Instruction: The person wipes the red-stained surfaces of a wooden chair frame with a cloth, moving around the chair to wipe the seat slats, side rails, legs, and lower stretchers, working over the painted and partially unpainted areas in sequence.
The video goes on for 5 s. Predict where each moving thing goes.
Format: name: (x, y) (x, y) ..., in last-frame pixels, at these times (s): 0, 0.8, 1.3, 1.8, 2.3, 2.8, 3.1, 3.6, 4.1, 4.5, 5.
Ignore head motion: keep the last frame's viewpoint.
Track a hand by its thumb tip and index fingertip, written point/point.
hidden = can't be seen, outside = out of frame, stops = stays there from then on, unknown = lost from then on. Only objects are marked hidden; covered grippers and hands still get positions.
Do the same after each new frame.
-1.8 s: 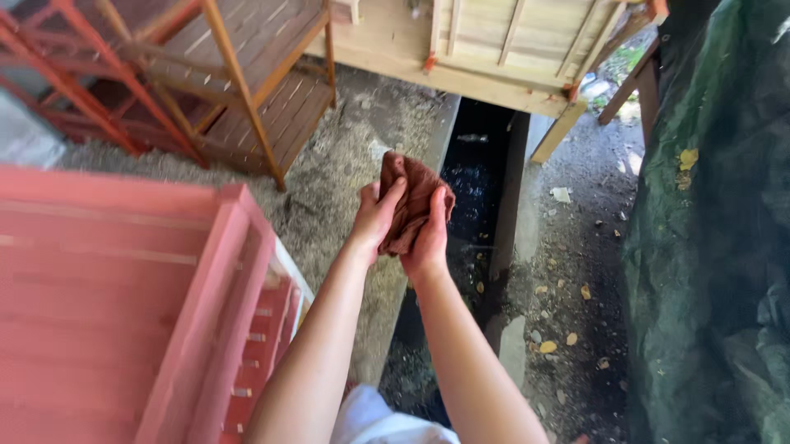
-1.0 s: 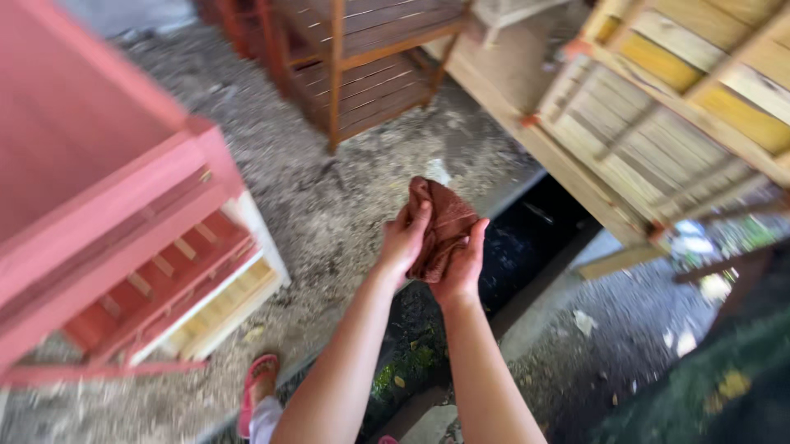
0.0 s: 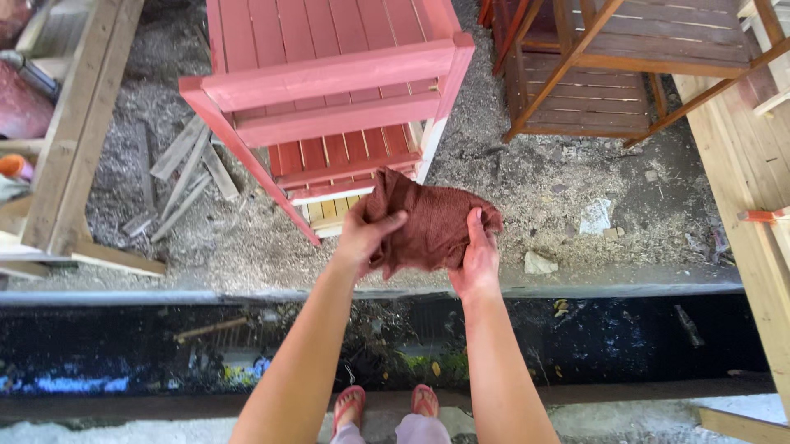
reddish-brown stained cloth: (430, 226) (392, 235) (361, 218) (382, 233) (375, 214) (340, 196) (304, 214) (273, 220) (256, 207) (266, 221) (265, 227)
left hand: (402, 206)/(391, 194) (398, 196)/(397, 198) (366, 178)/(363, 170) (363, 215)/(361, 216) (373, 230)/(369, 215) (306, 194)/(309, 195) (274, 204)/(273, 201) (238, 243)/(233, 239) (223, 223)/(216, 217) (232, 240)/(226, 234) (234, 237)/(228, 231)
right hand: (478, 208)/(467, 200) (399, 222)/(402, 205) (389, 221)/(388, 216) (397, 206)/(384, 185) (371, 204)/(400, 176) (323, 193)/(331, 154) (280, 204)/(290, 174) (247, 215)/(251, 192) (243, 199)/(246, 174) (251, 210)/(253, 189) (259, 222)/(262, 200)

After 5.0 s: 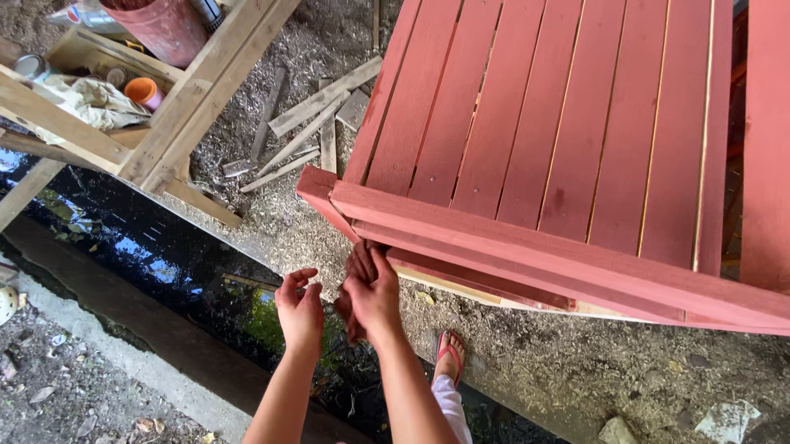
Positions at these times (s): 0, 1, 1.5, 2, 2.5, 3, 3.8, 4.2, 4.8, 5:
reddish-brown stained cloth: (354, 290) (359, 301) (378, 286) (366, 294) (358, 268) (374, 282) (392, 281) (388, 273) (388, 288) (381, 288)
left hand: (318, 287)/(315, 274) (325, 286)/(314, 268) (322, 303)/(310, 284) (308, 318)/(299, 301) (326, 305)/(317, 287) (334, 297)/(325, 279) (358, 299)/(351, 286) (349, 295)/(342, 282) stops
right hand: (351, 284)/(366, 253) (354, 279)/(359, 258) (366, 279)/(373, 260) (352, 280)/(357, 262) (352, 265)/(371, 227) (367, 298)/(375, 266) (379, 274)/(386, 254) (378, 272)/(384, 252) stops

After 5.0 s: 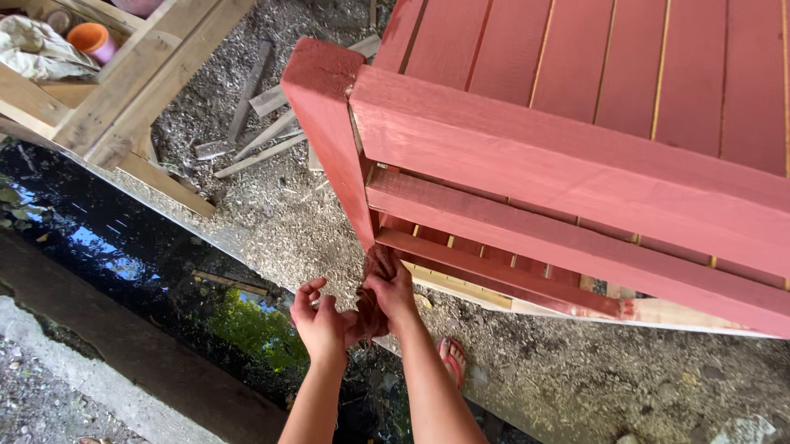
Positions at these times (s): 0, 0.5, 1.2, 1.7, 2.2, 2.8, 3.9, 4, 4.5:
reddish-brown stained cloth: (373, 296) (398, 274) (402, 278) (394, 301) (387, 275) (529, 323) (540, 323) (559, 330) (557, 338)
left hand: (330, 301)/(322, 285) (338, 299)/(330, 283) (348, 311)/(340, 295) (352, 294)/(345, 279) (352, 306)/(346, 291) (397, 304)/(393, 287) (411, 308)/(408, 291) (419, 312)/(417, 295) (440, 324)/(441, 308)
right hand: (366, 277)/(372, 253) (401, 293)/(396, 255) (391, 290)/(397, 252) (379, 292)/(393, 251) (383, 285)/(392, 250) (516, 342)/(530, 310) (526, 341)/(548, 304) (539, 347)/(565, 315) (534, 349)/(568, 325)

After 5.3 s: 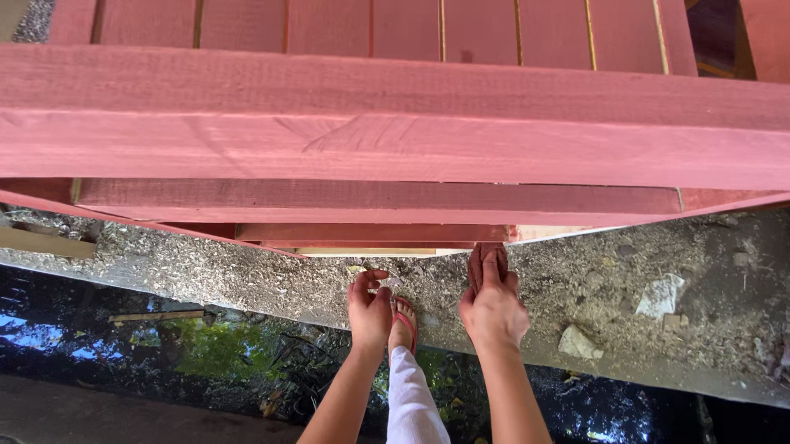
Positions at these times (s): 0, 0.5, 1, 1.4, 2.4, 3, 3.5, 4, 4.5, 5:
reddish-brown stained cloth: (485, 265) (463, 268) (422, 287) (351, 273) (401, 246) (446, 245) (432, 232) (448, 238) (445, 246) (490, 241)
left hand: (385, 292)/(385, 278) (385, 293)/(387, 279) (373, 284)/(373, 271) (309, 262)/(320, 245) (413, 216)/(407, 167) (403, 221)/(405, 220) (396, 159)/(391, 178) (464, 219)/(410, 182) (446, 182)/(422, 166) (440, 195)/(415, 184)
right hand: (469, 292)/(496, 252) (454, 273)/(477, 243) (413, 262)/(412, 249) (335, 293)/(340, 212) (433, 175)/(406, 145) (513, 191)/(498, 167) (510, 171)/(506, 151) (477, 210)/(474, 196) (482, 217)/(479, 200) (548, 220)/(516, 177)

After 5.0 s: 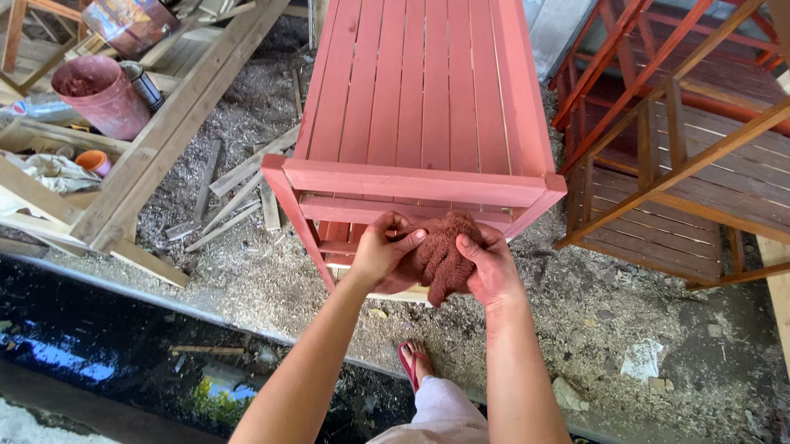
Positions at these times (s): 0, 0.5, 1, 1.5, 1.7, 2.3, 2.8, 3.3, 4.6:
reddish-brown stained cloth: (444, 254) (468, 269) (449, 292) (433, 291) (449, 283) (422, 317) (458, 294) (456, 301) (447, 302)
left hand: (422, 233)/(411, 229) (446, 258)/(453, 256) (413, 250)/(422, 256) (416, 291)/(419, 279) (430, 271)/(433, 277) (431, 293)/(412, 281) (471, 280)/(457, 256) (468, 300)/(460, 278) (453, 315)/(448, 292)
right hand: (463, 239)/(453, 223) (507, 247)/(499, 230) (516, 271)/(510, 262) (489, 256)/(479, 252) (486, 249)/(474, 247) (478, 306)/(477, 296) (482, 306)/(483, 295) (489, 304)/(493, 287) (480, 309)/(483, 290)

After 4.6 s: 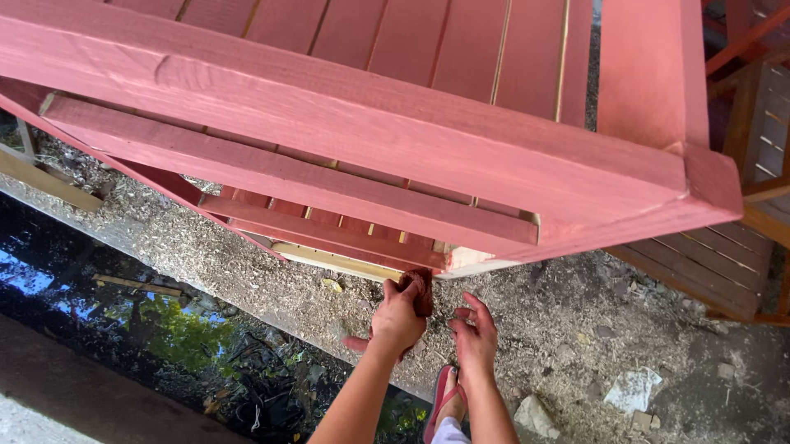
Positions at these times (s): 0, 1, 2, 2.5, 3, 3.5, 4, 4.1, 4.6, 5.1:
reddish-brown stained cloth: (413, 302) (408, 309) (413, 309) (399, 296) (412, 268) (446, 287) (431, 281) (432, 289) (446, 298) (473, 317)
left hand: (417, 322)/(418, 288) (406, 329)/(414, 300) (418, 318)/(423, 288) (420, 311)/(423, 275) (416, 294)/(424, 271) (461, 278)/(464, 233) (443, 290)/(444, 252) (449, 285)/(449, 249) (472, 258)/(475, 232) (478, 337)/(502, 292)
right hand: (454, 320)/(465, 295) (436, 321)/(449, 284) (447, 334)/(446, 305) (461, 342)/(461, 319) (450, 335)/(452, 308) (510, 312)/(504, 287) (502, 308)/(499, 286) (508, 309)/(503, 287) (507, 311)/(506, 275) (496, 302)/(500, 268)

